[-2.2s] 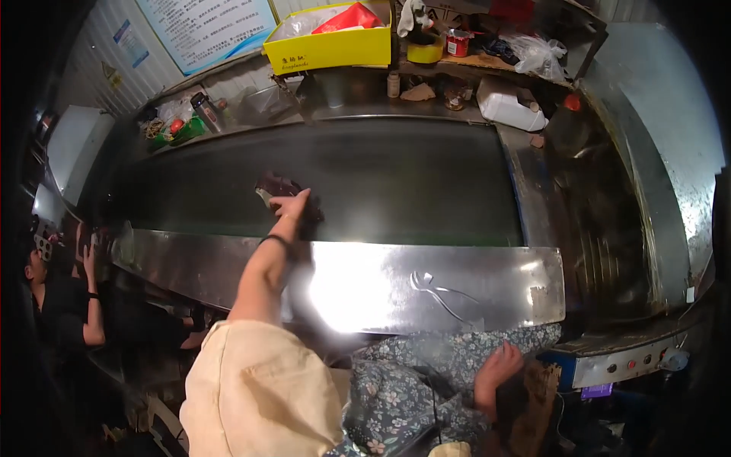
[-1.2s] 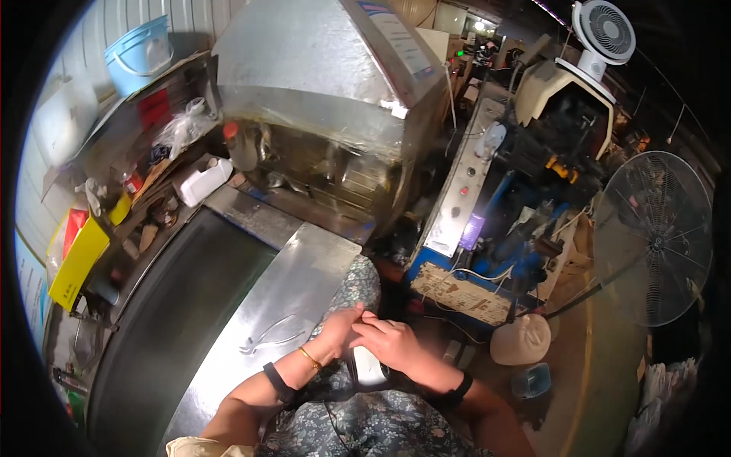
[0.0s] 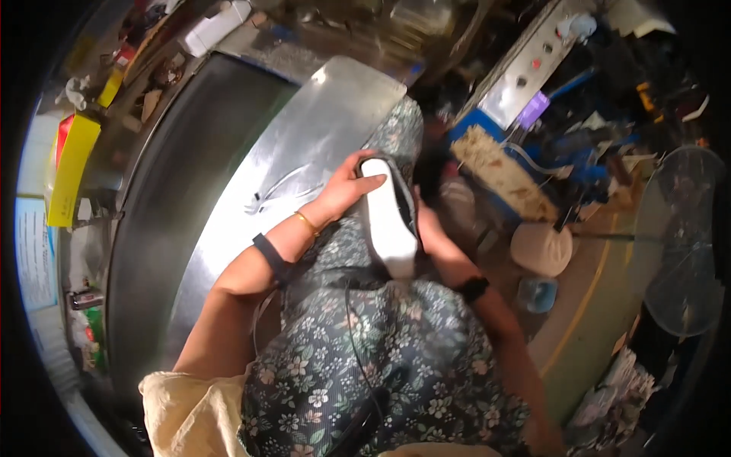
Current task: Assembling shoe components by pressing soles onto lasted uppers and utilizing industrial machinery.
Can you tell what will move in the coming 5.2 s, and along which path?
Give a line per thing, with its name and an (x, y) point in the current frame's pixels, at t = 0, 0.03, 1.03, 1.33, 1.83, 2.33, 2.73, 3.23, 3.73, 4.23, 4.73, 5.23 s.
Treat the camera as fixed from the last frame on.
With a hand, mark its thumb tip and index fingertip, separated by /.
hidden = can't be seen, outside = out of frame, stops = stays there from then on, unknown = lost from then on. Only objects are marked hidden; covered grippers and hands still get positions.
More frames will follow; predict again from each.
glossy burgundy shoe on a last: (388, 215) (385, 217) (352, 211) (354, 215) (365, 207) (373, 219) (381, 219) (379, 215) (382, 186) (648, 148) (634, 127) (637, 118)
left hand: (383, 179)/(379, 154) (382, 180)/(377, 156) (341, 174)/(327, 186) (336, 200)/(324, 203) (347, 202)/(338, 198) (383, 179)/(356, 170) (357, 135)/(373, 156) (363, 144)/(371, 153) (332, 159)/(340, 157) (375, 225)/(377, 207) (373, 221)/(373, 203) (371, 219)/(372, 203)
right hand: (411, 191)/(392, 202) (407, 191)/(388, 201) (358, 205)/(382, 179) (360, 203)/(379, 181) (371, 202)/(384, 183) (385, 190)/(376, 186) (415, 161)/(389, 190) (391, 154)/(396, 157) (400, 230)/(404, 187) (632, 165)/(650, 154) (616, 141)/(631, 126) (617, 126)/(631, 115)

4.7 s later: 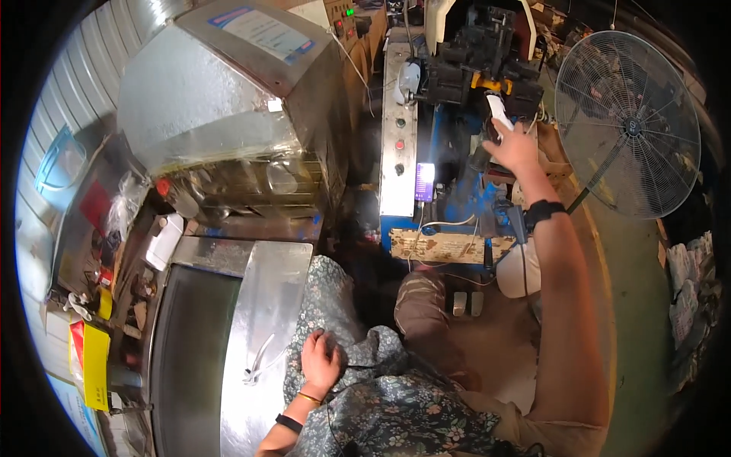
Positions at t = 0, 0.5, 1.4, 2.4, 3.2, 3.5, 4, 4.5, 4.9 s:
glossy burgundy shoe on a last: (497, 119) (495, 108) (494, 93) (494, 96) (496, 95) (497, 98) (475, 134) (307, 332) (325, 350)
left hand: (336, 349)/(329, 336) (335, 348)/(330, 335) (336, 350)/(332, 337) (336, 350)/(331, 339) (336, 349)/(333, 337) (337, 348)/(333, 336) (347, 345)/(343, 333) (265, 309)/(281, 300) (308, 311)/(325, 316)
right hand: (491, 147)/(495, 120) (485, 133)/(490, 110) (486, 109)/(490, 88) (486, 99)/(498, 75) (490, 100)/(498, 79) (489, 118)/(500, 94) (467, 182)/(484, 144) (331, 336)/(322, 321) (347, 316)/(337, 314)

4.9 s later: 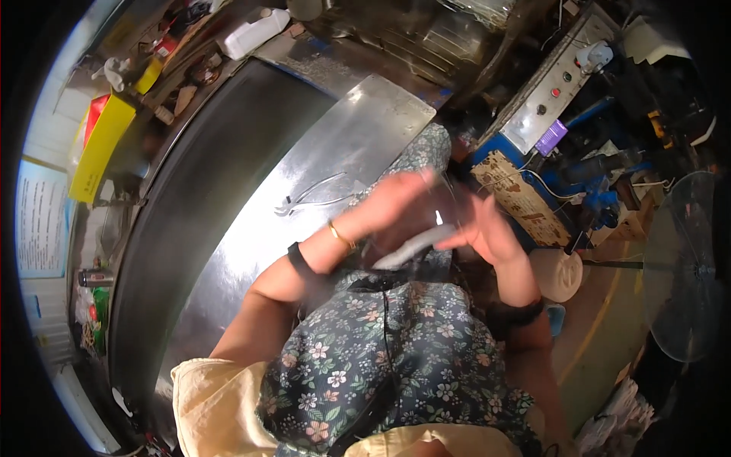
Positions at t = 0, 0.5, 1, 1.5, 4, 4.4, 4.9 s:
glossy burgundy shoe on a last: (413, 226) (421, 111) hidden hidden hidden hidden hidden
glossy burgundy shoe on a last: hidden hidden (151, 294) (151, 294) (151, 294) (151, 294) (169, 270)
left hand: (428, 175)/(433, 191) (327, 215)/(328, 210) (404, 233)/(407, 212) (439, 201)/(460, 213) (427, 254)/(451, 164) (380, 271)/(393, 230) (172, 270)/(174, 286)
right hand: (470, 208)/(444, 197) (444, 113)/(447, 103) (373, 239)/(365, 232) (405, 262)/(414, 251) (553, 232)/(573, 136) (364, 263)/(350, 232) (388, 233)/(379, 218)

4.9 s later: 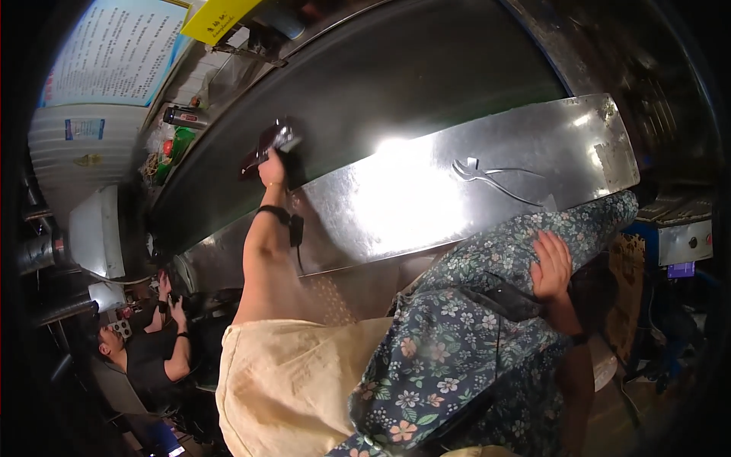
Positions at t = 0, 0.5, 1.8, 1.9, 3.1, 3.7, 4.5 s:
glossy burgundy shoe on a last: (270, 147) (328, 105) (622, 338) (620, 335) (593, 311) (593, 303) (620, 284)
left hand: (274, 148)/(268, 165) (319, 126)/(333, 127) (603, 236)/(607, 213) (598, 242)/(603, 219) (570, 212)/(552, 204) (553, 174)/(557, 202) (558, 161)/(572, 177)
right hand: (536, 263)/(538, 242) (536, 260)/(540, 240) (600, 256)/(589, 241) (594, 257)/(584, 237) (562, 242)/(576, 236) (578, 240)/(567, 234) (545, 270)/(580, 236)

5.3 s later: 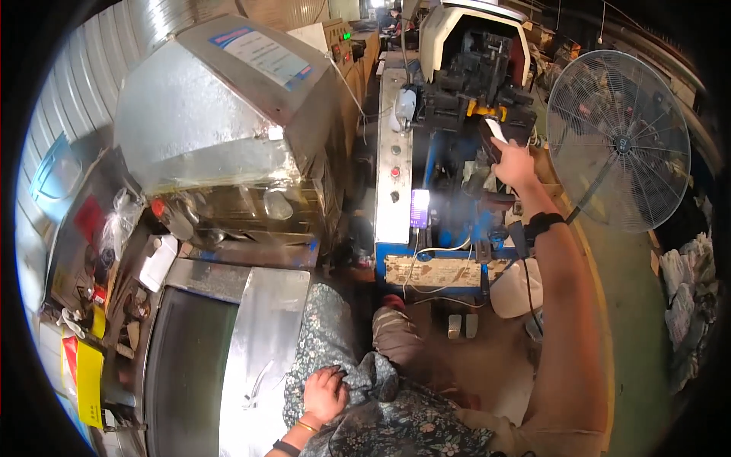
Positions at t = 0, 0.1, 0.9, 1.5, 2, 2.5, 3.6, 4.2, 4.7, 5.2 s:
glossy burgundy shoe on a last: (493, 138) (493, 141) (488, 133) (484, 117) (486, 118) (486, 122) hidden hidden (353, 269) (321, 397)
left hand: (344, 387)/(343, 376) (343, 387)/(342, 376) (345, 386)/(342, 374) (342, 388)/(340, 375) (343, 387)/(341, 374) (345, 388)/(343, 377) (355, 376)/(351, 365) (274, 428)/(255, 424) (311, 324)/(308, 309) (330, 362)/(333, 357)
right hand: (500, 164)/(495, 137) (497, 163)/(493, 138) (482, 158)/(486, 132) (479, 139)/(482, 115) (480, 138)/(483, 114) (481, 137)/(492, 118) (407, 118)/(398, 104) (480, 160)/(483, 152) (378, 317)/(382, 281) (349, 360)/(340, 356)

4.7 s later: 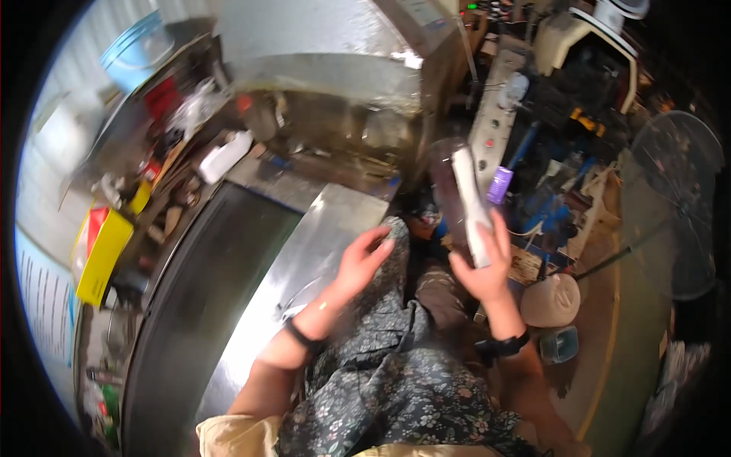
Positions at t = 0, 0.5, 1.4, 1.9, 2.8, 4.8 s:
glossy burgundy shoe on a last: (461, 201) (381, 318) (359, 158) stops
glossy burgundy shoe on a last: hidden hidden hidden hidden (146, 404) (179, 356)
left hand: (389, 245)/(389, 230) (391, 289)/(390, 287) (315, 289)/(310, 276) (215, 441)/(239, 411) (253, 359)/(249, 386) (176, 366)/(162, 362)
right hand: (458, 257)/(479, 222) (410, 292)/(399, 288) (387, 276)/(391, 280) (601, 365)/(598, 380) (487, 230)/(503, 236) (429, 294)/(454, 307)

